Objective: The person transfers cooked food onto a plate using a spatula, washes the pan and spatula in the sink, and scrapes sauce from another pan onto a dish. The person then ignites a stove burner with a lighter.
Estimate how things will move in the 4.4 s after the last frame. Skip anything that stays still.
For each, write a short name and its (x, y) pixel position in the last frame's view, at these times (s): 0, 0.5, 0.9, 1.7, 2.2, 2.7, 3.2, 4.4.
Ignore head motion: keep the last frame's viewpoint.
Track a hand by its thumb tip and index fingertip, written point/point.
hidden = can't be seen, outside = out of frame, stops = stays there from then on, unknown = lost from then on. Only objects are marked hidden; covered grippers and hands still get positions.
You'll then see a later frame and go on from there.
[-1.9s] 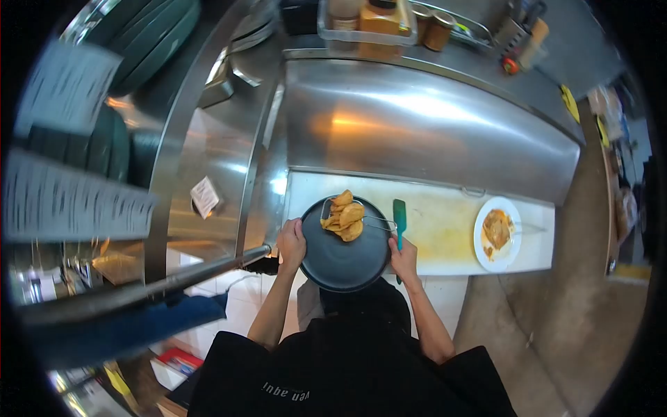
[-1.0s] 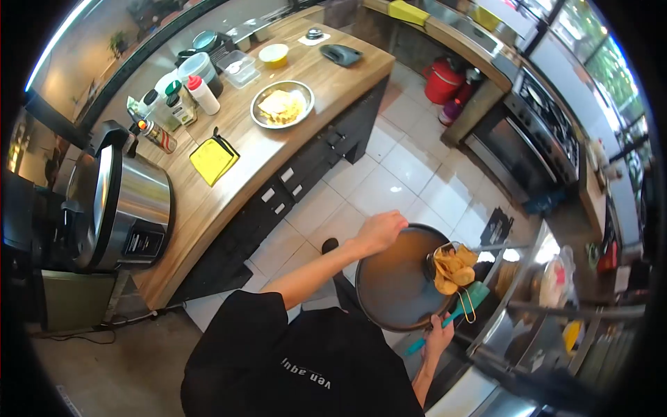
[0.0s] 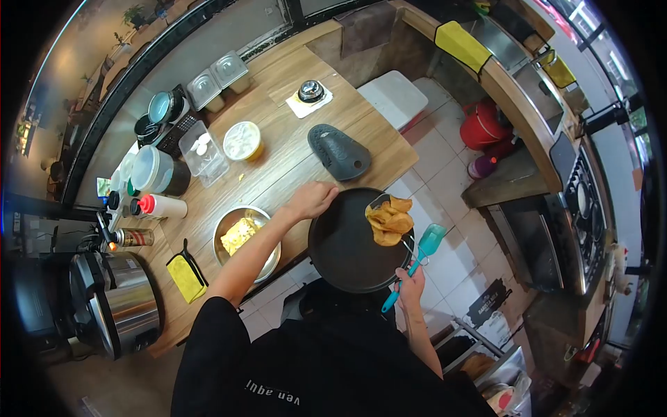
dark round plate with chip basket: (361, 240) (353, 219) (335, 190) (329, 180) stops
teal silicone spatula: (415, 266) (407, 245) (386, 220) (388, 311) (348, 308) (335, 293) (292, 268) (278, 253)
gray silicone oven mitt: (339, 152) (321, 115) (148, 277) (177, 301) stops
yellow pot holder with black trim: (187, 275) (187, 275) (187, 275) (183, 274) (198, 233) (213, 222) (220, 223) (221, 265)
round stainless steel pan: (246, 243) (246, 243) (246, 243) (246, 243) (246, 243) (247, 246) (250, 250) (252, 257)
yellow omelette-covered toast: (241, 236) (241, 236) (241, 236) (241, 236) (241, 236) (241, 236) (241, 236) (249, 258)
left hand: (339, 193)/(334, 194) (308, 122)/(315, 114) (149, 284)/(146, 277) (187, 283)/(178, 274) (191, 222)/(193, 218) (219, 221)/(225, 210) (222, 228)/(225, 216) (223, 253)/(225, 247)
right hand: (397, 268)/(404, 261) (390, 246)/(397, 241) (370, 218)/(379, 213) (380, 304)/(381, 302) (344, 308)/(343, 304) (337, 306)/(341, 295) (284, 281)/(288, 277) (290, 264)/(294, 266)

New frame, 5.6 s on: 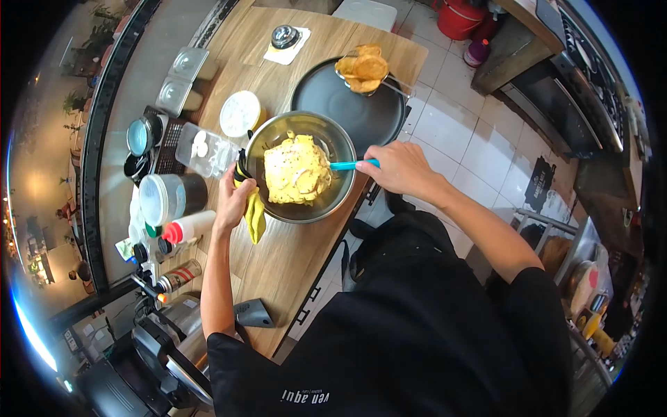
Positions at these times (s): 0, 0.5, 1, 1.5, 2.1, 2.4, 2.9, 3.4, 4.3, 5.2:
teal silicone spatula: (342, 166) (345, 145) (349, 139) (362, 137) (369, 138) (371, 137) (380, 135) (397, 135) (404, 131) (281, 203)
yellow pot holder with black trim: (251, 203) (245, 167) (235, 166) (226, 192) (227, 245) (239, 246) (249, 244) (253, 243) (252, 253) (278, 265)
round stainless steel pan: (300, 167) (306, 132) (297, 134) (276, 154) (259, 202) (269, 205) (272, 205) (273, 203) (272, 210) (262, 220)
yellow omelette-covered toast: (297, 170) (305, 135) (307, 129) (321, 116) (334, 114) stops
left hand: (251, 180)/(252, 168) (257, 132)/(261, 122) (247, 131)/(252, 120) (232, 161)/(236, 147) (225, 220)/(225, 209) (236, 223)/(237, 214) (242, 226)/(242, 218) (245, 225)/(245, 214) (246, 226)/(242, 214) (255, 254)/(250, 248)
right hand: (362, 166)/(373, 163) (369, 135)/(380, 139) (371, 133)/(381, 136) (385, 138)/(393, 141) (384, 143)/(393, 152) (383, 142)/(394, 152) (398, 154)/(401, 158) (417, 150)/(424, 154) (432, 115)/(430, 109) (307, 205)/(289, 194)

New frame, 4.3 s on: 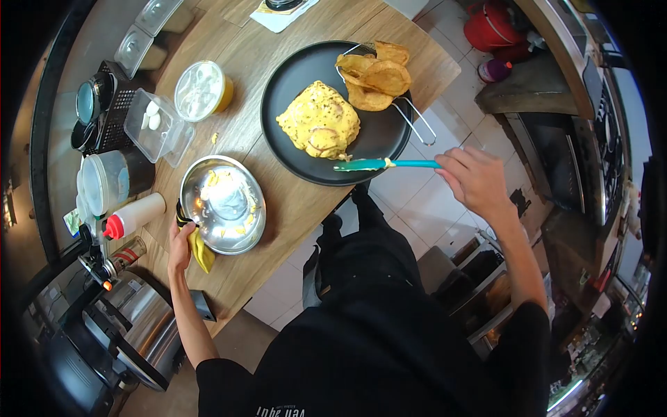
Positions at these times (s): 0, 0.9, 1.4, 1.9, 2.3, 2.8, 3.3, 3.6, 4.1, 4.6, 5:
teal silicone spatula: (398, 164) (234, 205) (191, 270) stops
yellow pot holder with black trim: (198, 245) (223, 262) (171, 298) (175, 285) stops
round stainless steel pan: (223, 204) (211, 214) (185, 250) stops
parsley jar with black lid: hidden (90, 239) (90, 239) (90, 239) (121, 252) (206, 278) (225, 259) (233, 258) (261, 271) (393, 254) (380, 218)
left hand: (192, 224)/(190, 207) (200, 255)/(195, 246) (161, 312)/(156, 311) (114, 291)/(105, 284) (120, 307)/(114, 304) (237, 304)/(180, 258) (255, 254)/(196, 249) (260, 248)/(208, 238) (222, 298)/(198, 255) (208, 189)/(210, 136) (218, 174)/(223, 126)
right hand: (442, 170)/(444, 162) (260, 242)/(240, 225) (199, 228)/(190, 212) (81, 242)/(66, 232) (69, 266)/(63, 262) (197, 321)/(174, 309) (191, 288)/(188, 266) (195, 286)/(188, 269) (272, 299)/(268, 276) (398, 202)/(372, 148) (378, 166)/(352, 129)

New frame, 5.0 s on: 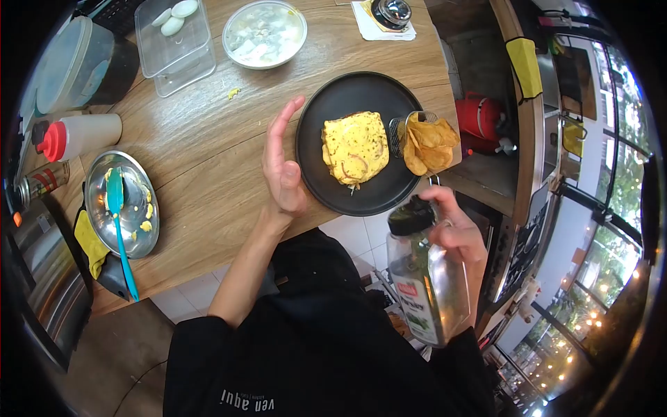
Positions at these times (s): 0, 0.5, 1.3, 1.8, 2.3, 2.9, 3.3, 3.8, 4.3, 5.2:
parsley jar with black lid: (425, 274) (435, 281) (466, 253) (468, 283) (462, 294) (485, 262) (477, 268) (402, 340) (101, 293) hidden
right hand: (445, 241)/(422, 194) (443, 249)/(420, 195) (508, 237)/(494, 160) (496, 274)/(488, 208) (490, 276)/(473, 216) (520, 246)/(503, 171) (523, 258)/(501, 174) (389, 373)/(459, 365) unknown

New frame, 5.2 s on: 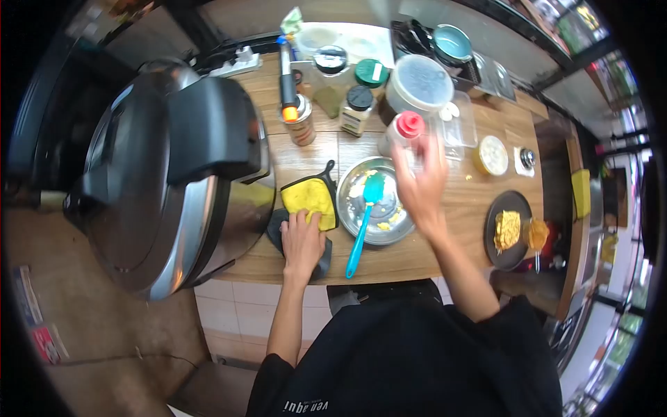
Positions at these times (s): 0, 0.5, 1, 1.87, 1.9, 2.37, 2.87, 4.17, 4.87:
teal silicone spatula: (366, 221) (365, 224) (461, 271) (590, 294) (592, 290) (587, 267) (579, 255) hidden hidden
yellow pot holder with black trim: (310, 200) (323, 198) (335, 233) (578, 255) (581, 253) (575, 244) (575, 231) (350, 234) (350, 234)
round stainless steel pan: (377, 200) (377, 200) (419, 223) (583, 276) (586, 274) (581, 253) (581, 250) hidden hidden
left hand: (321, 230)/(316, 215) (342, 206)/(334, 208) (396, 261)/(391, 241) (592, 270)/(591, 269) (594, 268)/(592, 267) (588, 247)/(586, 248) (606, 236)/(604, 236) (468, 289)/(463, 281) (441, 277)/(436, 274)
right hand: (396, 147)/(412, 140) (364, 252)/(363, 253) (464, 308)/(459, 297) (590, 300)/(588, 298) (592, 296)/(590, 294) (587, 268)/(585, 267) (577, 260)/(574, 259) (546, 277)/(543, 274) (559, 203)/(557, 199)

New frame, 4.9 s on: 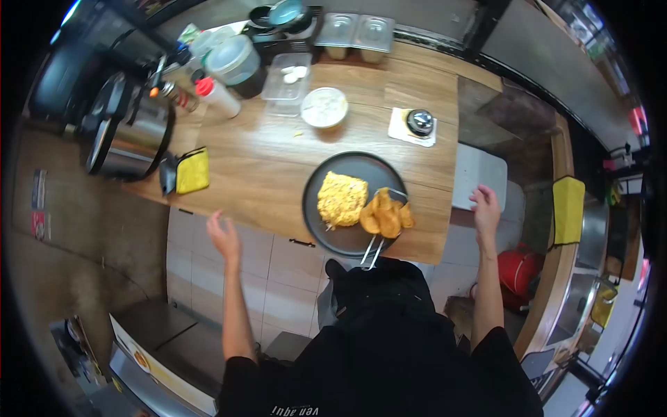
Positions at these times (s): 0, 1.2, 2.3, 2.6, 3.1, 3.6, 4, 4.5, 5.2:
dark round plate with chip basket: (354, 203) (355, 202) (424, 119) (448, 95) (441, 89) (438, 83) (434, 79) stops
yellow pot holder with black trim: (192, 171) (192, 171) (192, 171) (192, 171) (192, 171) (192, 171) (192, 171) (192, 171) (217, 154)
yellow omelette-covered toast: (342, 199) (342, 198) (421, 100) (449, 80) (443, 77) (440, 71) (437, 66) stops
left hand: (229, 219)/(223, 213) (328, 249)/(325, 244) (371, 111)/(369, 106) (408, 72)/(406, 70) (407, 65)/(407, 62) (400, 102)/(391, 94) (355, 213)/(342, 204) (248, 239)/(237, 235) (219, 153)/(210, 145)
right hand: (476, 189)/(476, 185) (398, 153)/(394, 151) (478, 121)/(473, 114) (490, 112)/(488, 106) (478, 106)/(477, 104) (472, 101)/(471, 99) (476, 96)/(472, 100) (489, 172)/(487, 173) (329, 191)/(327, 181)

